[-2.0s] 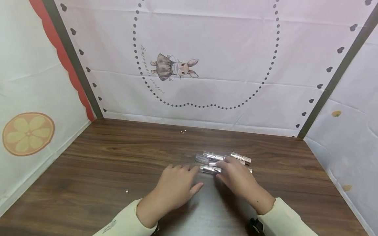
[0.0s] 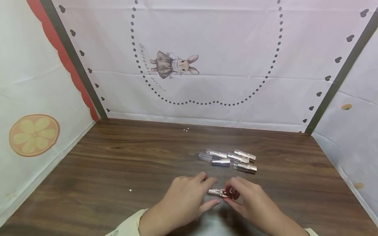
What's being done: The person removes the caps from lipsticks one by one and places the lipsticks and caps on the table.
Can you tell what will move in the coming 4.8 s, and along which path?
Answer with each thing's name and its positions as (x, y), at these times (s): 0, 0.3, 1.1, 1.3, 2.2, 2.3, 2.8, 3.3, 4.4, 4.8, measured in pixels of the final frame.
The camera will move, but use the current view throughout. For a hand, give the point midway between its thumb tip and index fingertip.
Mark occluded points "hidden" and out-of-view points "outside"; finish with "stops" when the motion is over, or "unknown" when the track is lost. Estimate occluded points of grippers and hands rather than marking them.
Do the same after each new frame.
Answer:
rose-gold lipstick tube: (220, 193) (221, 199) (221, 205) (221, 206) (223, 201) (223, 201) (224, 201) (224, 201) (230, 198) (228, 197)
clear plastic lipstick cap: (213, 192) (213, 198) (213, 205) (214, 206) (215, 201) (216, 201) (215, 201) (214, 201) (212, 200) (211, 199)
left hand: (210, 190) (210, 200) (210, 206) (211, 206) (213, 203) (213, 203) (216, 199) (203, 204) (205, 199) (205, 200)
right hand: (217, 196) (214, 202) (212, 206) (213, 206) (213, 202) (213, 202) (214, 202) (216, 203) (225, 199) (222, 199)

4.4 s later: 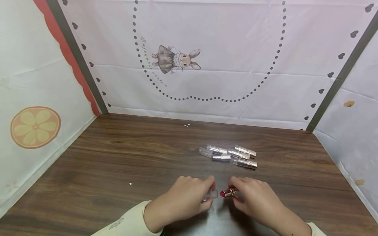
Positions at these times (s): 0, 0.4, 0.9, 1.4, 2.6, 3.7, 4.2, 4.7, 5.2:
rose-gold lipstick tube: (247, 164) (247, 164) (247, 164) (247, 164) (244, 164) (243, 165) (243, 167) (240, 171) (234, 175)
clear plastic lipstick cap: (239, 162) (239, 162) (239, 162) (239, 162) (237, 163) (236, 163) (237, 164) (234, 168) (226, 173)
left hand: (205, 193) (204, 194) (201, 193) (199, 195) stops
right hand: (224, 193) (221, 193) (220, 199) (219, 199) (237, 164) (238, 166) (237, 169) (233, 171) (224, 177)

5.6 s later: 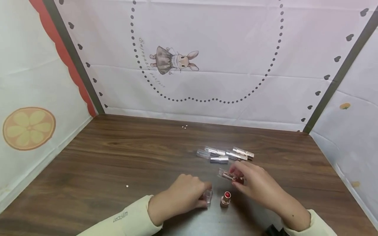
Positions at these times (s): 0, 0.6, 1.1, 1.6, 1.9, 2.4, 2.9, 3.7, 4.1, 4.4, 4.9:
rose-gold lipstick tube: (234, 178) (230, 178) (225, 182) (224, 180) (223, 180) stops
clear plastic lipstick cap: (224, 174) (220, 175) (216, 181) (215, 180) (215, 180) stops
left hand: (200, 198) (211, 175) (213, 182) stops
right hand: (223, 179) (221, 180) (216, 185) (216, 181) stops

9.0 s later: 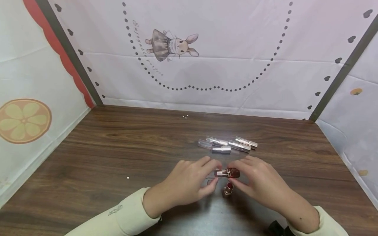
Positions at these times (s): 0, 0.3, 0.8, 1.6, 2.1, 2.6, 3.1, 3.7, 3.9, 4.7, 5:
left hand: (211, 172) (212, 172) (213, 173) (209, 166) (208, 166) (208, 169) (208, 168) (205, 169) (203, 171) (202, 175) (201, 175)
right hand: (220, 175) (221, 174) (221, 174) (222, 171) (222, 172) (223, 175) (224, 179) (224, 183) stops

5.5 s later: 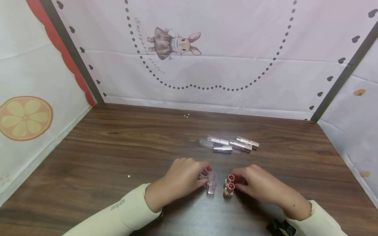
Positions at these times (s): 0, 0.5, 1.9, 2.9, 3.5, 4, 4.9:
silver metallic lipstick tube: (223, 149) (223, 149) (221, 150) (226, 155) (227, 156) (227, 157) (229, 161)
left hand: (202, 175) (198, 172) (195, 167) (197, 167) (198, 168) (199, 168) (208, 159)
right hand: (224, 182) (224, 177) (217, 152) (222, 156) (222, 157) (222, 157) (224, 162)

